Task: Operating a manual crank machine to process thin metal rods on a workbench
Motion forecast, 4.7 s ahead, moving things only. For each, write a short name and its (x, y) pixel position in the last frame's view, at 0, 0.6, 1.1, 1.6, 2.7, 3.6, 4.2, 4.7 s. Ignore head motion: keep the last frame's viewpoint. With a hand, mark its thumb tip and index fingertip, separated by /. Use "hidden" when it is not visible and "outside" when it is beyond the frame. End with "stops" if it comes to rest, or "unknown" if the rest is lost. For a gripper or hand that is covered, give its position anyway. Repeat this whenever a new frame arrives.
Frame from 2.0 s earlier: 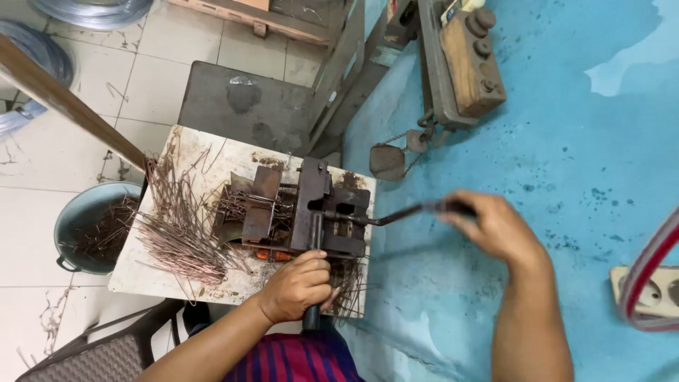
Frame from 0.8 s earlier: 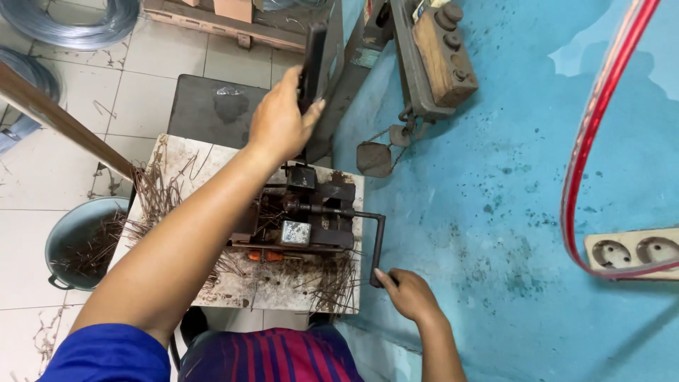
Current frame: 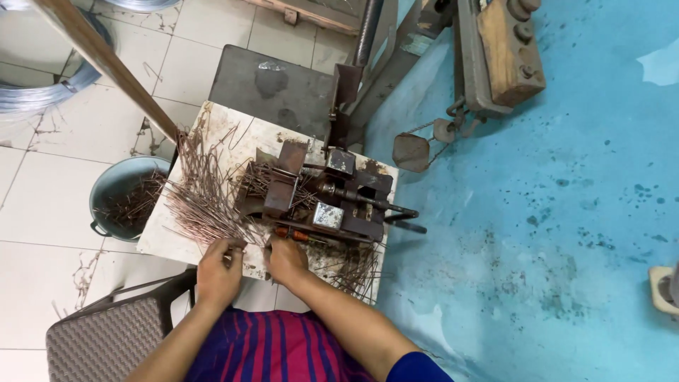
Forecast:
black metal crank handle: (401, 218) (401, 218) (401, 218) (401, 218) (411, 214) (405, 201) (403, 254) (432, 180)
hinged clamp lever with black handle: (358, 66) (358, 66) (358, 66) (358, 66) (358, 66) (358, 66) (358, 66) (349, 197)
thin copper-colored rod: (250, 243) (307, 256) (316, 204) (315, 185) hidden hidden hidden hidden
left hand: (238, 249)/(242, 245) (314, 262)/(318, 256) (305, 187)/(304, 194) (303, 202)/(298, 177) (292, 199)/(302, 185) (296, 201)/(324, 164) (384, 38)/(345, 4) (389, 237)/(363, 239)
right hand: (265, 251)/(269, 250) (318, 259)/(320, 254) (350, 232)/(347, 227) (345, 192)/(345, 192) (400, 236)/(415, 210) (392, 225)/(397, 194) (393, 296)/(393, 279) (448, 154)/(457, 140)

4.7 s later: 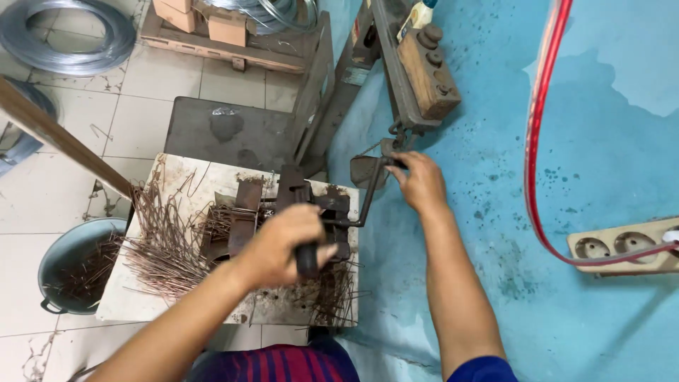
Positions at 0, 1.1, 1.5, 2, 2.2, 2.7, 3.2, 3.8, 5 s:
black metal crank handle: (371, 192) (352, 230) (362, 181) (361, 221) (357, 177) (359, 237) (381, 229) (377, 256) (353, 229)
hinged clamp lever with black handle: (301, 221) (298, 238) (297, 236) (298, 236) (296, 233) (299, 237) (300, 232) (296, 114) (294, 103)
left hand: (335, 249)/(314, 255) (322, 292)/(308, 293) (322, 287)/(303, 292) (321, 288)/(305, 292) (321, 285)/(302, 289) (323, 288)/(306, 293) (329, 285)/(312, 288) (301, 132)/(290, 101) (207, 229)/(211, 218)
right hand: (386, 167)/(392, 154) (348, 263)/(354, 257) (388, 164)/(397, 152) (404, 264)/(401, 259) (377, 158)/(382, 144) (385, 292)/(387, 287) (400, 260)/(400, 250) (368, 293)/(378, 285) (245, 306)/(247, 292)

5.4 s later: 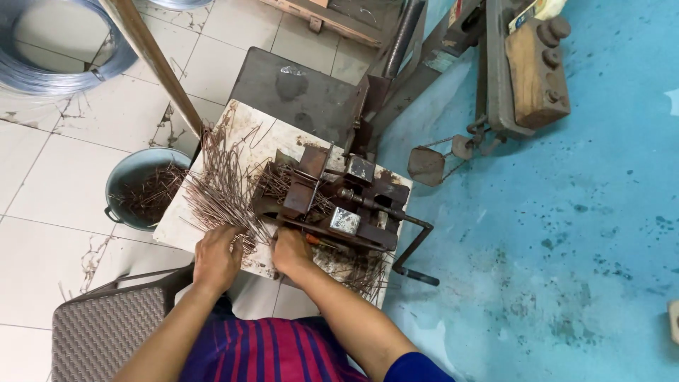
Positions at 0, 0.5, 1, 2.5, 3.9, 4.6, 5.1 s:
black metal crank handle: (413, 247) (413, 247) (413, 247) (413, 247) (423, 211) (421, 266) (452, 191)
hinged clamp lever with black handle: (386, 79) (386, 79) (386, 79) (386, 79) (386, 79) (390, 79) (378, 191)
thin copper-colored rod: (258, 233) (311, 248) (344, 227) (336, 195) hidden hidden hidden
left hand: (241, 242)/(244, 234) (303, 255)/(306, 236) (333, 201)/(326, 208) (334, 202)/(330, 190) (316, 206)/(344, 167) (407, 83)/(382, 39) (438, 224)/(402, 222)
right hand: (270, 247)/(275, 243) (321, 258)/(322, 251) (368, 251)/(363, 246) (332, 220)/(331, 219) (406, 234)/(416, 197) (408, 307)/(407, 282) (474, 169)/(483, 156)

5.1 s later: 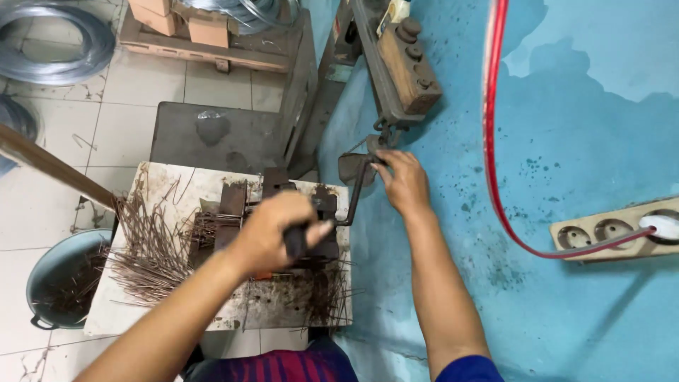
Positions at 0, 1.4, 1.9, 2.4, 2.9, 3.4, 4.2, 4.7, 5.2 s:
black metal crank handle: (356, 191) (350, 241) (337, 238) (340, 187) (336, 245) (360, 262) (356, 248) (337, 233) (337, 233)
hinged clamp lever with black handle: (289, 212) (285, 244) (284, 243) (285, 244) (288, 245) (292, 199) (278, 109) stops
left hand: (330, 228)/(302, 237) (311, 290)/(291, 299) (307, 287)/(290, 296) (308, 285)/(288, 296) (311, 290)/(293, 299) (319, 184)/(300, 193) (258, 233)/(252, 233) (175, 269)/(179, 260) (181, 309)/(178, 296)
right hand: (373, 166)/(377, 152) (382, 284)/(381, 279) (334, 278)/(340, 268) (355, 167)/(360, 154) (367, 296)/(368, 292) (380, 274)/(388, 299) (346, 274)/(360, 268) (235, 308)/(237, 295) (219, 302)/(228, 301)

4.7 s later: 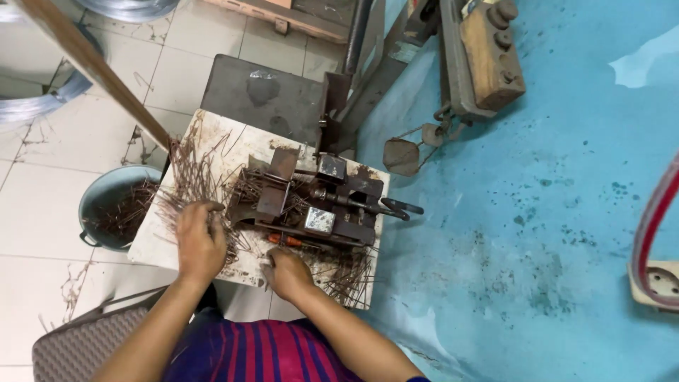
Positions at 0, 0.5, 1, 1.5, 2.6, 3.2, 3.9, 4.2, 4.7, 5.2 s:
black metal crank handle: (395, 209) (395, 209) (395, 209) (395, 209) (395, 209) (396, 218) (404, 184) (390, 224) (387, 238) (433, 214)
hinged clamp lever with black handle: (346, 75) (346, 75) (346, 75) (346, 75) (346, 75) (346, 75) (346, 75) (346, 75) (346, 75) (347, 141)
thin copper-colored rod: hidden (233, 248) (290, 253) (317, 244) (309, 191) hidden hidden hidden hidden hidden
left hand: (218, 220)/(223, 212) (215, 259)/(214, 246) (278, 267)/(285, 247) (312, 216)/(312, 222) (301, 211)/(303, 188) (282, 208)/(290, 194) (288, 211)/(309, 171) (291, 211)/(312, 171) (342, 97)/(335, 66) (400, 130)/(373, 136)
right hand: (265, 269)/(268, 258) (251, 260)/(259, 261) (295, 266)/(301, 260) (327, 269)/(324, 265) (327, 197)/(326, 198) (387, 236)/(409, 221) (387, 220)/(401, 188) (378, 236)/(383, 233) (369, 274)/(377, 250) (453, 221)/(459, 205)

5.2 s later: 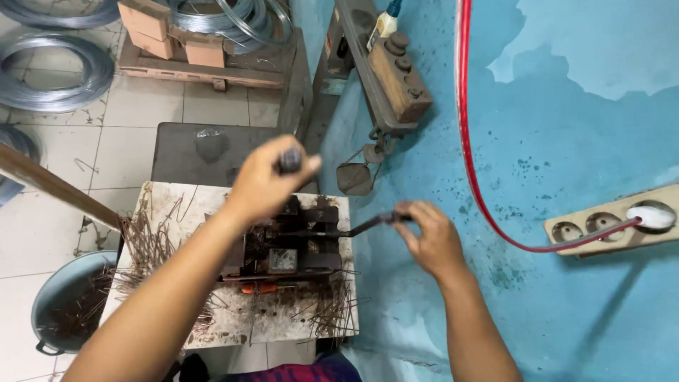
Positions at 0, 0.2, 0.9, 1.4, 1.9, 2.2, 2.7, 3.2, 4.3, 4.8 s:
black metal crank handle: (367, 225) (350, 199) (356, 224) (344, 238) (350, 198) (341, 231) (350, 195) (341, 253) (361, 256) (346, 226)
hinged clamp lever with black handle: (286, 178) (288, 246) (291, 254) (290, 254) (288, 251) (288, 250) (289, 251) (287, 252) (278, 137) (270, 124)
left hand: (318, 162)/(298, 172) (319, 294)/(304, 293) (315, 300)/(301, 309) (315, 296)/(300, 306) (313, 295)/(298, 306) (313, 293)/(299, 304) (315, 295)/(299, 307) (315, 296)/(297, 308) (284, 150)/(271, 129) (229, 203)/(232, 184)
right hand: (394, 226)/(395, 210) (359, 173)/(361, 160) (392, 244)/(388, 233) (346, 255)/(345, 250) (384, 187)/(384, 175) (344, 248)/(345, 246) (370, 176)/(372, 163) (364, 308)/(366, 304) (361, 296)/(365, 277) (244, 315)/(247, 304)

